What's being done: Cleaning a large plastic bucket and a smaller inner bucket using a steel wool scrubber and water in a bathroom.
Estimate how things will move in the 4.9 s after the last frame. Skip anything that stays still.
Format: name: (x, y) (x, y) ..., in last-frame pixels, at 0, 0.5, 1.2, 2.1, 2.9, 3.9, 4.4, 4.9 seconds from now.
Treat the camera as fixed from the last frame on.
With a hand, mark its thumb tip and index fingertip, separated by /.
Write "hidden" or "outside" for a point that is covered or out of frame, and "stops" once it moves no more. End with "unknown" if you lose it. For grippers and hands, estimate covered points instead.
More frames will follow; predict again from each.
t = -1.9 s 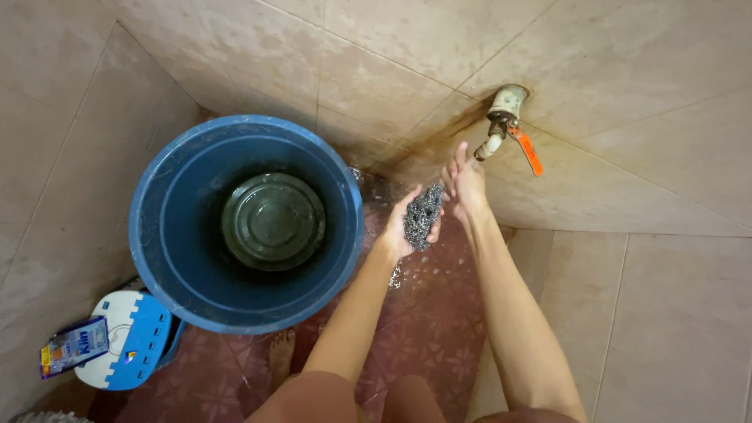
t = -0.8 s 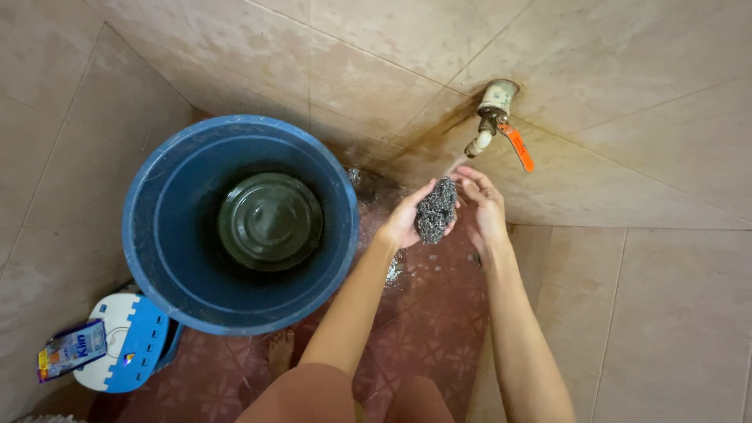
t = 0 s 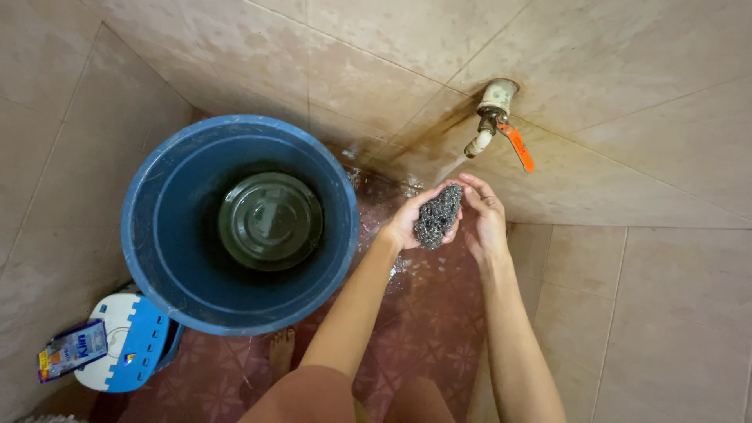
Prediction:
steel wool scrubber: (438, 216) (419, 177) (448, 171) (492, 199) (539, 197) (487, 311) (441, 328) (434, 299)
large blue plastic bucket: (241, 224) (241, 224) (241, 224) (241, 224) (241, 224) (241, 224) (241, 224) (294, 226)
orange tap handle: (518, 147) (518, 147) (518, 147) (518, 147) (549, 157) (621, 109) hidden hidden
left hand: (438, 185)/(456, 201) (401, 164)/(415, 163) (432, 150)/(439, 149) (446, 178)/(456, 170) (424, 281)/(427, 276) (317, 321)/(318, 318) (222, 346)/(199, 348) (295, 324)/(274, 343)
right hand: (468, 187)/(463, 175) (425, 170)/(427, 156) (462, 167)/(457, 165) (478, 198)/(493, 181) (525, 202)/(541, 180) (488, 289)/(483, 287) (432, 333)/(438, 320) (440, 284)/(436, 279)

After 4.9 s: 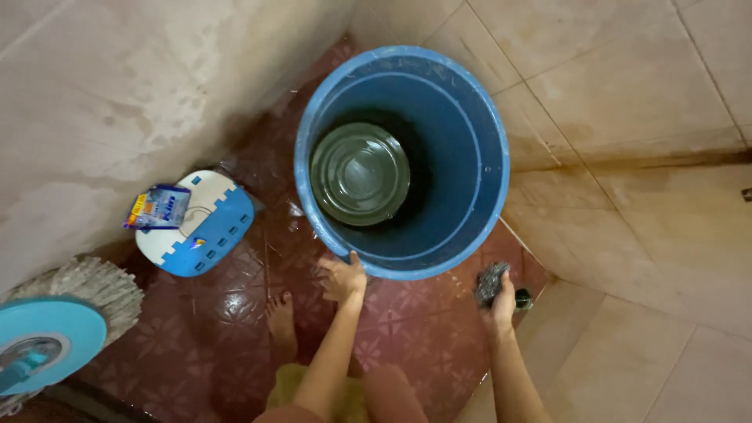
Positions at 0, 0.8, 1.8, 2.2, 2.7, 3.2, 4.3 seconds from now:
steel wool scrubber: (490, 284) (431, 241) (336, 239) (342, 245) (412, 235) (448, 231) (399, 246)
large blue plastic bucket: (402, 162) (386, 160) (374, 150) (383, 156) (379, 158) (375, 161) (385, 164)
left hand: (355, 253)/(320, 263) (317, 226)/(278, 218) (295, 213)/(270, 203) (297, 203)/(276, 191) (312, 175)/(257, 156) (298, 220)/(272, 203) (286, 161)/(275, 131)
right hand: (507, 273)/(497, 268) (432, 241)/(431, 224) (336, 243)/(331, 235) (348, 250)/(346, 241) (412, 235)/(405, 228) (435, 239)/(433, 242) (381, 244)/(373, 238)

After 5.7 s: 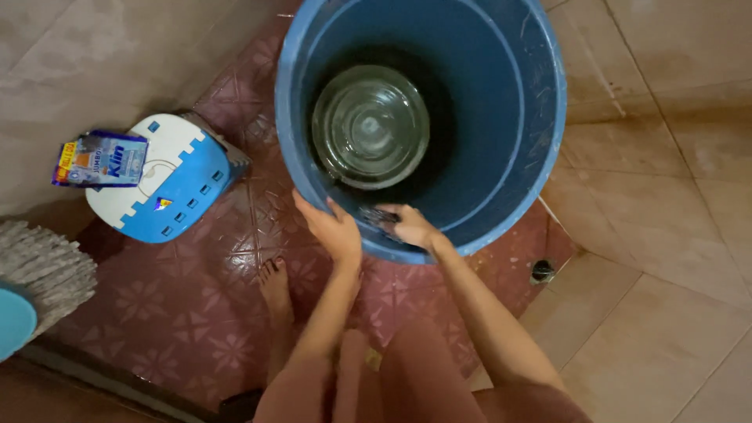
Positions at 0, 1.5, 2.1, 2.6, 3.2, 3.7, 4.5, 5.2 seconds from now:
steel wool scrubber: (380, 220) (416, 212) (498, 194) (378, 215) (326, 186) (417, 216) (383, 225) (511, 169)
large blue plastic bucket: (421, 108) (406, 98) (415, 115) (418, 111) (405, 102) (411, 109) (413, 114) (421, 116)
left hand: (327, 198)/(291, 185) (287, 147)/(271, 127) (293, 139)/(278, 116) (330, 160)/(254, 152) (298, 143)/(261, 118) (291, 150)/(266, 126) (294, 153)/(272, 123) (294, 131)/(270, 98)
right hand: (383, 227)/(374, 209) (419, 209)/(410, 209) (478, 201)/(477, 208) (373, 220)/(366, 203) (322, 192)/(317, 162) (417, 212)/(412, 208) (399, 224)/(375, 211) (501, 184)/(493, 186)

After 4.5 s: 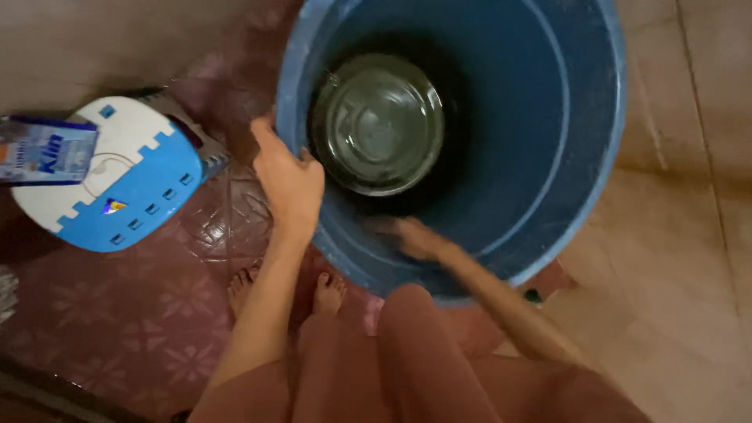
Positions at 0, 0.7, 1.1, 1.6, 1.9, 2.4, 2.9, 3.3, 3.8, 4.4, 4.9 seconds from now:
steel wool scrubber: (385, 230) (530, 182) (378, 224) (458, 230) (443, 221) (485, 202) (513, 187) (454, 259) (376, 236) (528, 191) (485, 226)
large blue plastic bucket: (451, 120) (457, 121) (465, 117) (456, 132) (468, 125) (468, 122) (472, 123) (481, 139) (467, 134) (473, 140) (465, 140)
left hand: (300, 150)/(276, 111) (301, 121)/(274, 76) (340, 111)/(256, 57) (316, 172)/(298, 148) (321, 136)/(305, 105) (328, 138)/(317, 98) (331, 137)/(318, 101) (344, 134)/(336, 97) (360, 91)/(306, 12) (325, 149)/(305, 122) (325, 123)/(315, 89)
right hand: (404, 230)/(378, 213) (517, 197)/(507, 197) (379, 230)/(369, 207) (447, 222)/(445, 223) (435, 223)/(434, 219) (462, 219)/(461, 212) (503, 204)/(507, 211) (450, 254)/(439, 243) (375, 240)/(369, 219) (504, 215)/(506, 215) (474, 227)/(474, 229)

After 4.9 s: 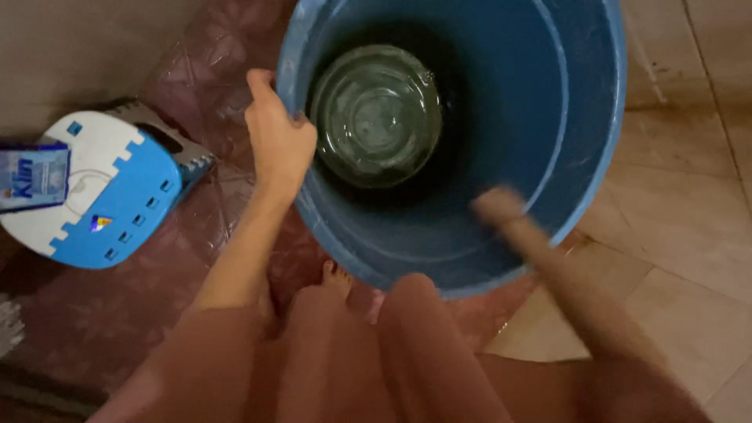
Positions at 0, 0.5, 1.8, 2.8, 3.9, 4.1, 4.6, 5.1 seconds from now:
steel wool scrubber: (489, 203) (400, 225) (362, 205) (320, 174) (457, 185) (344, 203) (383, 230) (436, 213)
large blue plastic bucket: (451, 115) (449, 119) (445, 107) (423, 84) (455, 91) (445, 97) (451, 106) (436, 92)
right hand: (477, 206)/(478, 208) (408, 220)/(399, 217) (363, 212)/(350, 195) (319, 182)/(310, 153) (438, 200)/(437, 197) (354, 214)/(334, 196) (405, 242)/(380, 220) (437, 215)/(424, 203)

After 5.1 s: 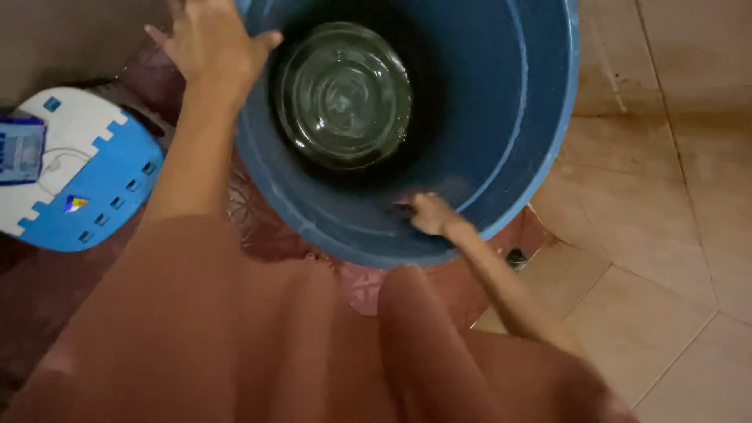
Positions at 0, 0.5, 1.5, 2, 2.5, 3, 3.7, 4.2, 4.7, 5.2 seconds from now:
steel wool scrubber: (408, 208) (319, 202) (339, 208) (318, 191) (316, 190) (395, 201) (346, 209) (389, 209) (449, 185) (520, 142)
large blue plastic bucket: (407, 92) (396, 90) (410, 99) (419, 98) (411, 98) (420, 101) (415, 109) (419, 110) (415, 106) (415, 117)
left hand: (257, 51)/outside (289, 172)/(231, 152) (241, 132)/(213, 87) (245, 133)/(216, 88) (252, 123)/(225, 80) (250, 134)/(221, 95) (251, 130)/(220, 90) (257, 130)/(227, 93) (258, 127)/(234, 88) (269, 127)/(249, 93)
right hand: (409, 210)/(397, 199) (322, 208)/(312, 183) (342, 203)/(334, 193) (321, 199)/(311, 186) (327, 200)/(306, 178) (389, 200)/(385, 196) (356, 219)/(341, 208) (389, 197)/(386, 181) (445, 202)/(447, 191) (505, 176)/(506, 178)

